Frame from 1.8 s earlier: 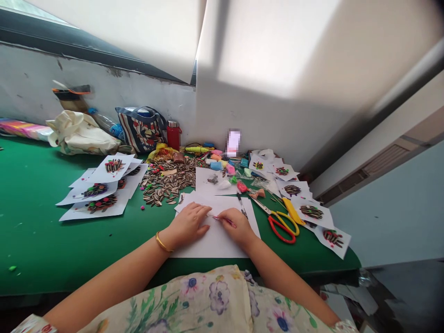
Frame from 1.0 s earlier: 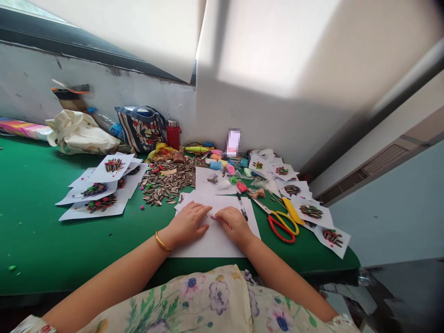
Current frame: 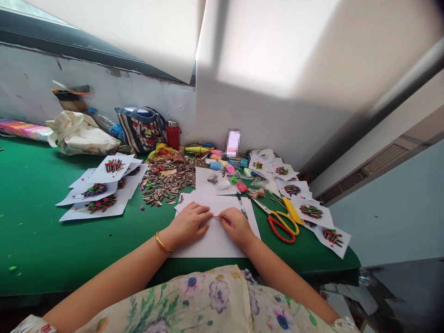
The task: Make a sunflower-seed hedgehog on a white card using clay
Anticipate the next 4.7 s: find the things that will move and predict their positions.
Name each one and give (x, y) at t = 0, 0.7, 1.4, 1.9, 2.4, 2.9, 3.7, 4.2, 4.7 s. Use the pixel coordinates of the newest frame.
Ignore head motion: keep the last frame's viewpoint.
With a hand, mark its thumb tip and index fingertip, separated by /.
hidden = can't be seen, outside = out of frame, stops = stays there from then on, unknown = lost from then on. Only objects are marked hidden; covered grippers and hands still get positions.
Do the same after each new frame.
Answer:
small white card: (199, 211) (199, 211) (199, 211) (200, 208) (203, 209) (205, 209) (208, 209) (212, 211) (212, 211)
left hand: (207, 226)/(215, 216) (207, 225)/(216, 217) (205, 224)/(218, 217) (209, 228)/(213, 209) (202, 227)/(213, 216) (204, 227)/(213, 221) (200, 224)/(210, 211) (201, 218)/(210, 209) (200, 206)/(206, 203)
right hand: (223, 219)/(218, 220) (223, 218)/(218, 220) (226, 214)/(222, 214) (231, 219)/(226, 219) (220, 211)/(214, 208) (218, 214)/(213, 211) (219, 217)/(214, 216) (221, 213)/(215, 208) (218, 218)/(213, 215)

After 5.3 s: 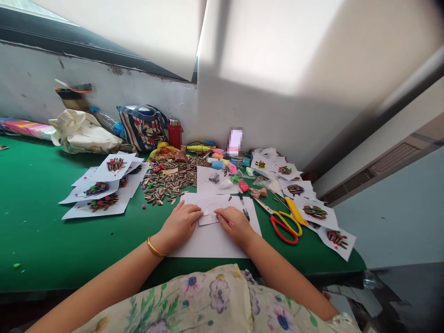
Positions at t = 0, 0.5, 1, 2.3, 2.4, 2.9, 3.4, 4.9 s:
left hand: (196, 219)/(206, 216) (197, 218)/(207, 214) (197, 218)/(208, 213) (199, 218)/(209, 213) (199, 218)/(209, 214) (201, 217)/(209, 213) (201, 216)/(210, 212) (208, 232)/(204, 222)

